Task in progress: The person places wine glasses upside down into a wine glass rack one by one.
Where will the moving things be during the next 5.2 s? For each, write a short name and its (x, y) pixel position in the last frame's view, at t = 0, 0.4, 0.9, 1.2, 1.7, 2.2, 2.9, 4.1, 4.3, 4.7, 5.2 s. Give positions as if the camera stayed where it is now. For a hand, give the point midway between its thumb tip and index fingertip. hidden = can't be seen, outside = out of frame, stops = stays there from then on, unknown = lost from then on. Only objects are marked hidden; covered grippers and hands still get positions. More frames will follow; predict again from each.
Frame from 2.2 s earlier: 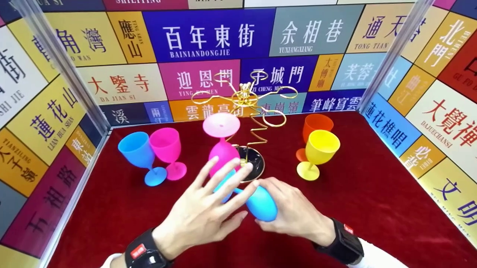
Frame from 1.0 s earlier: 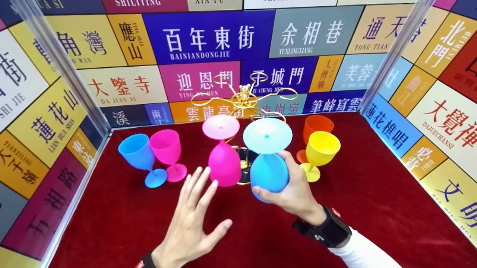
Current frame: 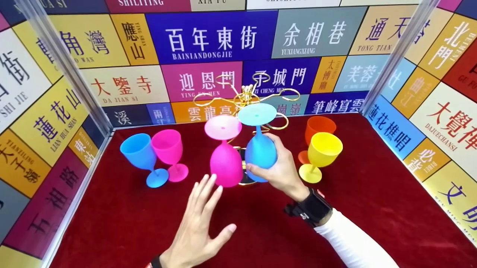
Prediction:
blue plastic wine glass: (260, 147) (259, 143) (264, 141) (267, 141) (274, 140) (277, 143) (274, 147) stops
left hand: (232, 203) (234, 205) (236, 206) (235, 206) (236, 206) (236, 207) (236, 208) (234, 208) (236, 208) (236, 206) (203, 184)

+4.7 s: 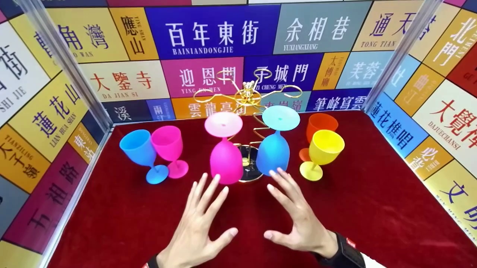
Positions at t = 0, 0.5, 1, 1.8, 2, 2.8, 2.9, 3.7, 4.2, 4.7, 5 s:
blue plastic wine glass: (142, 154) (142, 154) (142, 154) (142, 154) (142, 154) (141, 152) (141, 152) (117, 154) (125, 165) (159, 183) (180, 190)
left hand: (236, 204) (203, 182) (158, 157) (130, 143) (132, 143) (139, 140) (139, 140) (111, 143) (119, 154) (156, 172) (179, 177)
right hand: (271, 205) (264, 212) (255, 220) (243, 230) (242, 232) (241, 230) (241, 229) (245, 230) (245, 228) (249, 224) (251, 221)

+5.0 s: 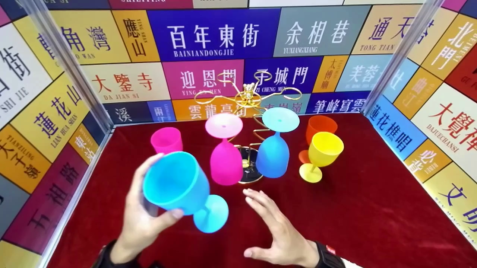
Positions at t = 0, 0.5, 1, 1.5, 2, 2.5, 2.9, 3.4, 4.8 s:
blue plastic wine glass: (183, 188) (219, 197) (237, 199) (240, 200) (238, 201) (238, 201) (238, 201) (239, 203) (243, 212)
left hand: (179, 178) (217, 183) (236, 187) (239, 187) (239, 190) (235, 191) (231, 193) (227, 196) (246, 212)
right hand: (251, 221) (254, 219) (256, 216) (249, 216) (252, 214) (259, 213) (265, 210) (271, 206) (283, 195)

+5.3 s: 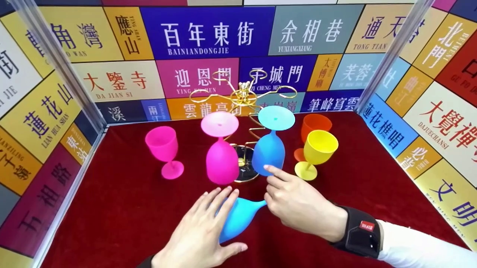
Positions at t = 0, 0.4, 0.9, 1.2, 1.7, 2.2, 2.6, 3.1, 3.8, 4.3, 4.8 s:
blue plastic wine glass: (270, 147) (270, 147) (270, 147) (270, 147) (270, 147) (270, 147) (270, 147) (270, 147) (265, 147) (274, 142) (274, 121)
blue plastic wine glass: (242, 214) (242, 216) (240, 215) (239, 212) (232, 207) (217, 203) (205, 199) (202, 198) stops
pink plastic wine glass: (222, 152) (222, 152) (222, 152) (222, 152) (222, 152) (222, 152) (222, 152) (222, 152) (222, 148) (235, 153) (281, 141)
left hand: (247, 215) (245, 216) (243, 213) (240, 211) (234, 209) (223, 206) (213, 202) (210, 200) stops
right hand: (276, 195) (273, 197) (267, 200) (256, 197) (263, 138) (256, 82) (246, 81) (244, 87) (248, 85) stops

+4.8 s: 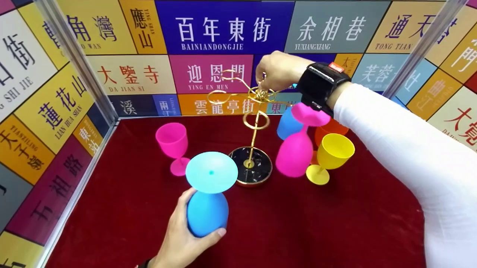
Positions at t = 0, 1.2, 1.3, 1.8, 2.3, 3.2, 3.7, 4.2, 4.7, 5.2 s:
blue plastic wine glass: (290, 124) (262, 103) (263, 104) (268, 100) stops
blue plastic wine glass: (209, 200) (208, 199) (209, 199) (209, 196) (210, 191) (215, 157) (228, 138) (245, 139) (248, 143) (254, 149)
pink plastic wine glass: (297, 146) (296, 122) (296, 122) (300, 121) stops
left hand: (217, 203) (217, 202) (217, 201) (217, 199) (219, 195) (224, 160) (237, 140) (252, 140) (255, 145) (261, 152)
right hand: (267, 85) (263, 85) (264, 87) (265, 73) (294, 99) (272, 211) (270, 220) (273, 219) stops

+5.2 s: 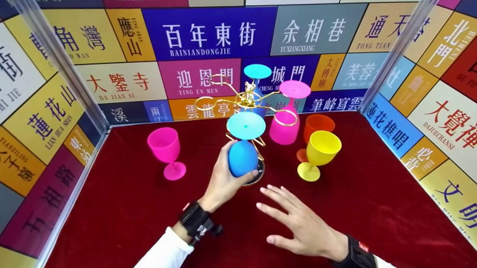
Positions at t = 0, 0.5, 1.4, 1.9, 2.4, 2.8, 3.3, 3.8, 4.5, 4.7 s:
left hand: (251, 152) (249, 155) (242, 194) (245, 208) (243, 211) stops
right hand: (268, 218) (267, 218) (270, 218) (272, 217) (307, 173) (341, 143) (333, 141) (331, 140) (333, 145) (336, 146)

